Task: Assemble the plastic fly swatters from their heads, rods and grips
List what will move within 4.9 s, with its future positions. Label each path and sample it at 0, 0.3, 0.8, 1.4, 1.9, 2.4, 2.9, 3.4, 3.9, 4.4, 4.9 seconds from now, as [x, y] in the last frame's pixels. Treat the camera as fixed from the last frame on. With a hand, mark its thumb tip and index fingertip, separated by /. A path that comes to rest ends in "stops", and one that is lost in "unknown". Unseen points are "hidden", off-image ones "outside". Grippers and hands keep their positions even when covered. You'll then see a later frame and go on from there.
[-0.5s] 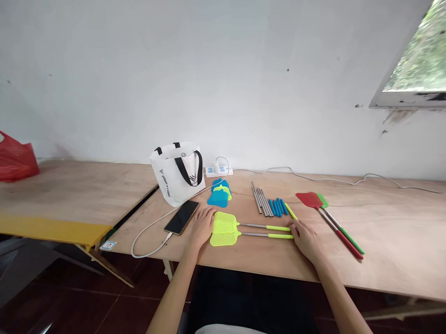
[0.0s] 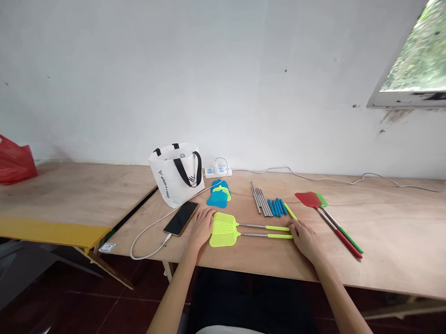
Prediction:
yellow-green fly swatter: [249, 225] [249, 225] [250, 226] [257, 221] [246, 203] [241, 221] [231, 215] [221, 217] [227, 217] [241, 229] [243, 226]
left hand: [212, 216]/[218, 212] [212, 217]/[218, 212] [212, 217]/[217, 213] [210, 207]/[211, 205] [228, 209]/[231, 207] [243, 216]/[250, 221] [218, 204]/[224, 211] [205, 204]/[211, 219] [196, 200]/[208, 207] [237, 218]/[250, 225] [248, 219]/[259, 224]
right hand: [293, 226]/[288, 229] [294, 227]/[287, 229] [286, 226]/[287, 232] [300, 217]/[300, 224] [294, 215]/[292, 224] [262, 235]/[261, 240] [272, 232]/[273, 240] [271, 234]/[271, 240] [288, 231]/[295, 244] [263, 239]/[262, 248] [261, 237]/[255, 239]

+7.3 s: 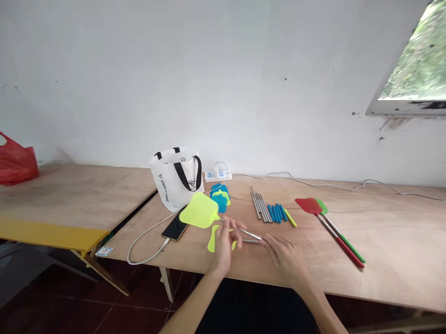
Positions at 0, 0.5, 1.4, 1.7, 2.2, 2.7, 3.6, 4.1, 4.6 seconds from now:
yellow-green fly swatter: [237, 228] [226, 217] [242, 229] [244, 230] [244, 227] [242, 227] [250, 230] stops
yellow-green fly swatter: [249, 241] [249, 241] [249, 241] [249, 241] [249, 241] [249, 241] [249, 245] [249, 232] [235, 226]
left hand: [229, 216]/[234, 230] [192, 203]/[200, 216] [242, 221]/[255, 227] [242, 222]/[254, 224] [237, 218]/[249, 222] [247, 223]/[257, 226] [278, 290]/[281, 292] [248, 228]/[257, 225] [228, 216]/[238, 225]
right hand: [264, 241]/[263, 248] [288, 235]/[290, 245] [260, 241]/[256, 240] [260, 241]/[256, 236] [266, 239]/[259, 236] [266, 239]/[258, 231] [266, 243]/[265, 248] [265, 242]/[258, 237] [267, 240]/[263, 240]

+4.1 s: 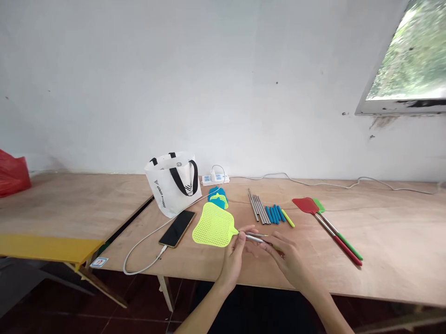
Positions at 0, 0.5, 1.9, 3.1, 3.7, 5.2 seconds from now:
yellow-green fly swatter: [247, 236] [232, 230] [240, 236] [230, 226] [244, 235] [239, 236]
left hand: [245, 231]/[255, 228] [224, 220]/[235, 229] [242, 230]/[257, 233] [213, 219]/[227, 223] [252, 234]/[263, 232] [247, 233]/[263, 240]
right hand: [263, 245]/[256, 240] [265, 242]/[261, 243] [258, 244]/[253, 243] [279, 238]/[275, 240] [261, 243]/[256, 241] [258, 246]/[252, 244]

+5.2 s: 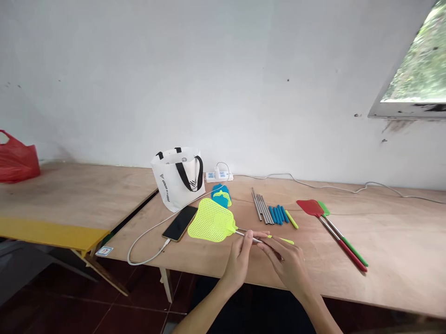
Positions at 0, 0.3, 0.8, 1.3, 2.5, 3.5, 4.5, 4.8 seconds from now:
yellow-green fly swatter: [244, 235] [244, 234] [228, 218] [246, 243] [249, 242] [249, 242] [249, 241] [251, 237]
left hand: [252, 232]/[268, 240] [243, 224]/[256, 238] [172, 202]/[183, 213] [239, 228]/[254, 236] [253, 243]/[252, 252] [254, 243]/[253, 253] stops
right hand: [262, 246]/[256, 243] [263, 244]/[260, 247] [307, 235]/[307, 237] [266, 244]/[263, 244] [259, 245]/[256, 245] [258, 246]/[256, 250] [259, 243]/[257, 241] [264, 241]/[259, 242]

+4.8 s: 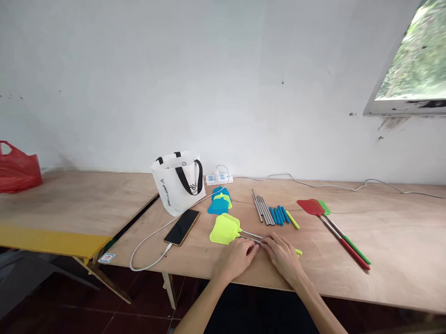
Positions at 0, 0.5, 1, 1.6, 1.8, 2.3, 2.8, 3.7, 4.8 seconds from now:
yellow-green fly swatter: [254, 236] [317, 220] [326, 227] stops
yellow-green fly swatter: [252, 238] [315, 222] [324, 229] stops
blue swatter head: [218, 207] [218, 207] [218, 207] [218, 207] [218, 207] [218, 207] [216, 208] [228, 232] [217, 236]
yellow-green swatter head: [224, 199] [224, 199] [224, 199] [224, 199] [224, 199] [224, 199] [223, 200] [243, 230] [232, 228]
metal rod: [257, 206] [257, 206] [257, 206] [257, 206] [257, 206] [257, 206] [257, 206] [257, 206] [250, 217]
metal rod: [259, 207] [259, 207] [259, 207] [259, 207] [259, 207] [259, 207] [259, 207] [259, 207] [252, 217]
left hand: [257, 246]/[254, 256] [258, 246]/[254, 258] [257, 246]/[254, 258] [253, 245]/[257, 239] [252, 245]/[257, 240] [249, 243]/[253, 237] [237, 212]/[232, 202] [249, 244]/[255, 234] [240, 234]/[241, 228]
right hand: [265, 241]/[261, 243] [320, 229]/[317, 231] [327, 234]/[323, 228] [259, 248]/[252, 243] [259, 248]/[252, 243] [258, 248]/[251, 242] [258, 247]/[251, 242] [259, 248]/[251, 242] [263, 233]/[254, 225]

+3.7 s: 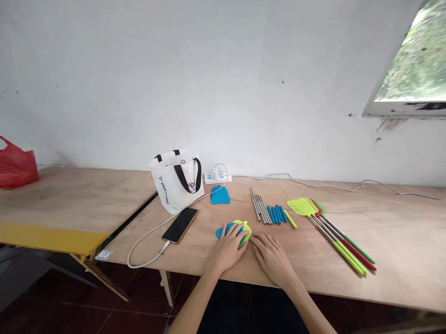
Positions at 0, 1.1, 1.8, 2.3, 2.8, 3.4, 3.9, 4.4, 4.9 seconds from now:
blue swatter head: [226, 231] [215, 235] [210, 234] stops
yellow-green swatter head: [240, 229] [230, 227] [222, 224] stops
metal rod: [255, 205] [248, 216] [256, 234] [250, 241] [250, 242] [249, 242] [248, 243] [243, 243] [241, 243]
metal rod: [257, 206] [250, 216] [257, 233] [250, 238] [250, 239] [249, 239] [248, 240] [245, 240] [242, 240]
yellow-green grip: [290, 219] [290, 219] [290, 219] [290, 219] [289, 216] [286, 213] [294, 231] [277, 231] [280, 232]
blue grip: [283, 214] [283, 214] [283, 214] [283, 214] [283, 214] [283, 214] [293, 234] [275, 235] [278, 234]
left hand: [247, 243]/[253, 233] [237, 233]/[239, 227] [226, 235]/[235, 224] [250, 243]/[251, 242] [249, 242]/[250, 242] [250, 242]/[250, 243] [250, 242]/[251, 241] [248, 242]/[247, 242] [249, 242]/[245, 242]
right hand: [256, 247]/[249, 241] [260, 232]/[252, 224] [275, 243]/[264, 236] [273, 236]/[266, 230] [284, 231]/[289, 218] [291, 221]/[285, 215] [304, 243]/[296, 241] [283, 237]/[278, 234] [284, 234]/[284, 232]

